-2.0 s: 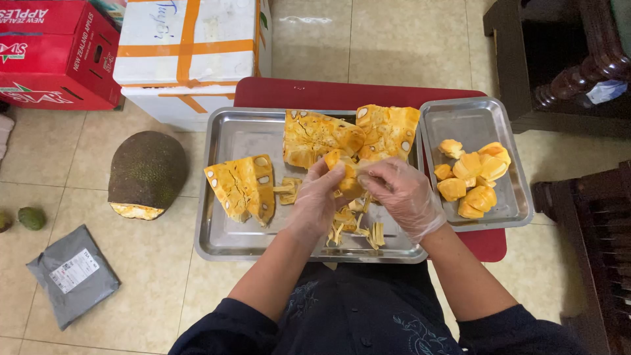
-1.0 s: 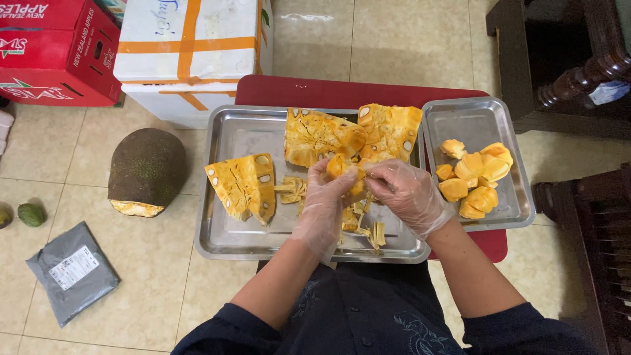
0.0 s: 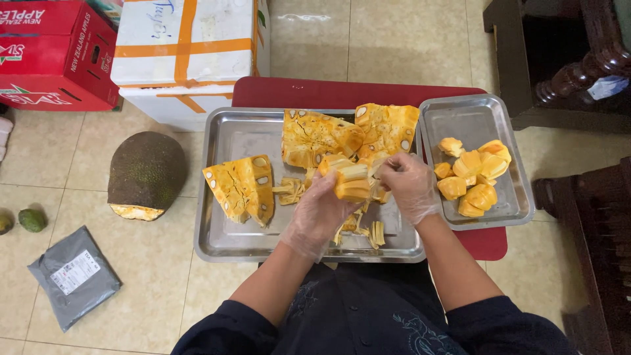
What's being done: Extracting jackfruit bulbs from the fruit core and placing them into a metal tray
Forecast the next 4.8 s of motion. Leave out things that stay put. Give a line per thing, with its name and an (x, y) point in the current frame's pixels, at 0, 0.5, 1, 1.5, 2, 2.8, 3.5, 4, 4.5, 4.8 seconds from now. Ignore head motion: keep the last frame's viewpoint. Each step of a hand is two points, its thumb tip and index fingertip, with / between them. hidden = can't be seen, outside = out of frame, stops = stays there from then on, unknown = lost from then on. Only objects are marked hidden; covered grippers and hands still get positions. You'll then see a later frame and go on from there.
large yellow jackfruit bulb: (351, 181) (345, 180) (351, 184) (352, 185) (354, 186) (336, 176) (331, 172) (340, 171) (344, 175) (340, 178)
left hand: (337, 174)/(339, 160) (343, 173)/(333, 160) (351, 177)/(340, 163) (349, 175)/(339, 167) (343, 176)/(339, 168) (317, 167)/(331, 155) (311, 165)/(323, 151) (321, 166)/(323, 155) (325, 168)/(333, 159) (323, 166)/(342, 161)
right hand: (381, 170)/(381, 170) (357, 172)/(355, 168) (366, 175)/(367, 179) (368, 175)/(365, 178) (375, 170)/(374, 166) (359, 199)/(361, 170) (363, 185)/(365, 184) (359, 180)/(359, 176) (358, 195)/(360, 191) (362, 198)/(363, 195)

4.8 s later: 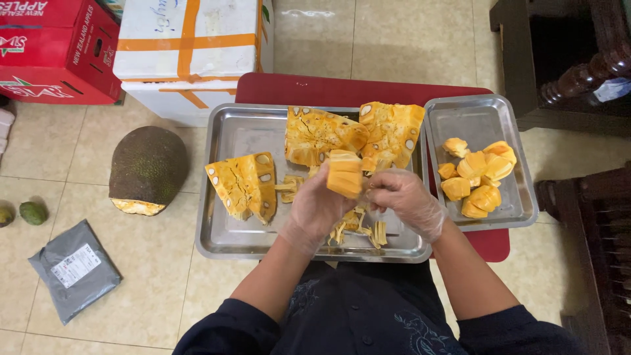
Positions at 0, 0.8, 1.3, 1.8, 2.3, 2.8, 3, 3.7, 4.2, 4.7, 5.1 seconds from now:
large yellow jackfruit bulb: (344, 176) (354, 189) (355, 186) (343, 183) (347, 187) (357, 189) (359, 184) (362, 187) (361, 187) stops
left hand: (327, 163)/(346, 159) (350, 177)/(351, 159) (356, 179)/(353, 159) (328, 170)/(340, 156) (335, 170)/(347, 154) (348, 183)/(356, 158) (371, 205)/(363, 156) (372, 205)/(365, 160) (375, 199)/(358, 163) (362, 203)/(349, 162) (354, 204)/(351, 161)
right hand: (366, 197)/(367, 193) (367, 189)/(367, 187) (366, 195)/(371, 190) (392, 175)/(393, 174) (363, 183)/(366, 174) (370, 180)/(377, 178) (372, 180)/(384, 180) (373, 179)/(383, 184) (374, 177)/(377, 185) (402, 176)/(403, 174) (379, 178)/(388, 183)

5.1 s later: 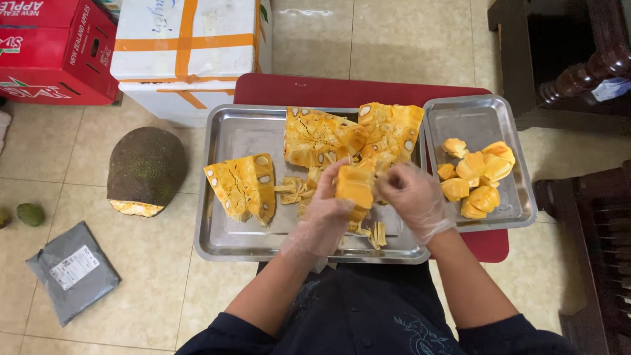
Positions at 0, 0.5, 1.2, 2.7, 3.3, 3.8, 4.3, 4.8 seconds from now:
large yellow jackfruit bulb: (355, 189) (352, 186) (345, 202) (347, 221) (309, 204) (313, 196) (329, 186) (414, 162)
left hand: (352, 207)/(349, 163) (363, 207)/(339, 164) (337, 200)/(340, 173) (351, 238)/(335, 159) (298, 196)/(323, 162) (298, 182)/(324, 159) (329, 205)/(318, 158) (425, 175)/(406, 133)
right hand: (377, 180)/(386, 185) (371, 178)/(376, 175) (390, 185)/(378, 190) (359, 192)/(360, 184) (371, 198)/(366, 184) (358, 196)/(367, 201) (362, 198)/(372, 202) (337, 222)/(349, 217)

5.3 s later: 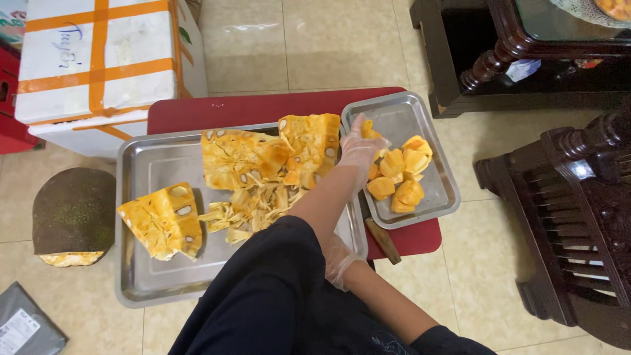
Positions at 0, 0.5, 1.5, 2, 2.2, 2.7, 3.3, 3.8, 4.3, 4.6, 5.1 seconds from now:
large yellow jackfruit bulb: (369, 129) (383, 115) stops
pale yellow jackfruit bulb: (415, 162) (415, 162) (418, 166) (409, 158) (417, 154) (347, 193) (312, 205) (307, 215) (299, 217) (300, 217) (282, 237)
left hand: (392, 144)/(365, 115) (394, 135)/(384, 129) (346, 186)/(340, 173) (336, 199)/(336, 184) (333, 201)/(330, 183) (352, 212)/(354, 172) (315, 218)/(314, 174) (315, 231)/(309, 184) (306, 233)/(306, 189) (311, 233)/(309, 188) (275, 242)/(293, 178)
right hand: (305, 238)/(303, 232) (317, 228)/(316, 216) (414, 163)/(425, 175) (398, 162)/(411, 162) (413, 152)/(424, 151) (380, 194)/(369, 179) (332, 215)/(336, 209) (327, 212)/(330, 219) (328, 218)/(328, 219) (323, 215)/(326, 215) (329, 204)/(328, 209)

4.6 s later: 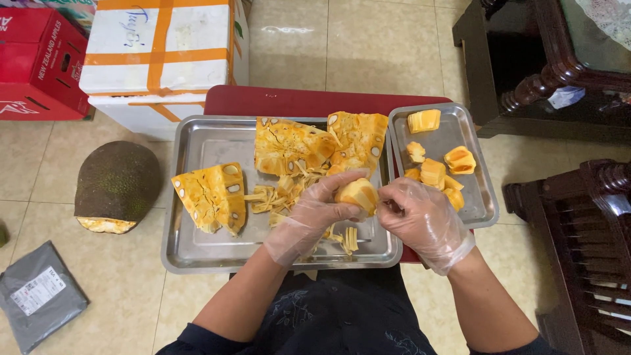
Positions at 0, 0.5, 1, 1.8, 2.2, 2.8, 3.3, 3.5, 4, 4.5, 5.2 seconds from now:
pale yellow jackfruit bulb: (357, 196) (342, 211) (312, 214) (337, 191) (339, 193) (347, 192) (343, 190) (348, 193) (352, 200) stops
left hand: (366, 213)/(364, 173) (342, 211)/(351, 161) (302, 207)/(335, 154) (328, 187)/(337, 164) (327, 185)/(340, 167) (346, 183)/(349, 164) (355, 202)/(344, 168) (354, 207)/(351, 173) (350, 217)/(362, 178) (358, 215)/(361, 177) (360, 218)/(363, 183)
right hand: (377, 198)/(380, 198) (386, 186)/(384, 191) (365, 195)/(374, 198) (350, 200)/(355, 197) (354, 203)/(355, 201) (367, 191)/(367, 188) (365, 192)/(364, 187) (361, 194)/(360, 188) (369, 196)/(364, 200) (365, 201)/(363, 202) (367, 200)/(370, 199)

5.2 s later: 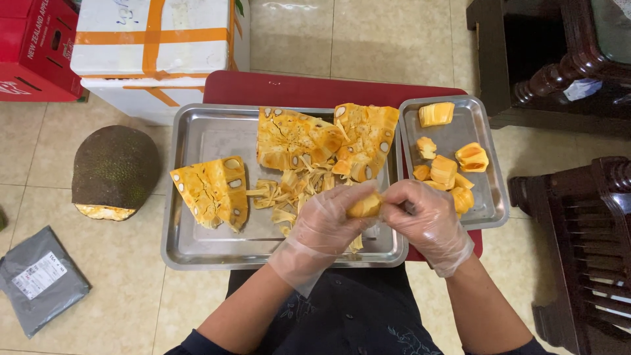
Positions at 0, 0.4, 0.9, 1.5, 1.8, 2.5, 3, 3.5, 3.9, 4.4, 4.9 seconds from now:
pale yellow jackfruit bulb: (365, 205) (364, 201) (317, 170) (428, 174) (448, 169) (452, 146) stops
small orange jackfruit piece: (342, 167) (342, 167) (342, 167) (342, 167) (342, 167) (342, 167) (342, 167) (342, 167) (339, 159) (323, 180) (311, 183)
left hand: (371, 221)/(376, 184) (375, 213)/(368, 179) (310, 171)/(313, 159) (424, 161)/(416, 155) (451, 162)/(444, 153) (439, 106)/(436, 105) (267, 132)/(266, 127) (259, 176)/(253, 168) (256, 181)/(253, 173) (332, 198)/(319, 160) (315, 188)/(318, 162)
right hand: (380, 202)/(383, 201) (391, 202)/(389, 189) (378, 208)/(375, 194) (353, 229)/(357, 232) (357, 224)/(358, 225) (353, 213)/(354, 209) (380, 192)/(380, 170) (330, 177)/(336, 179) (324, 185)/(333, 188) (329, 190)/(331, 175) (339, 187)/(333, 160)

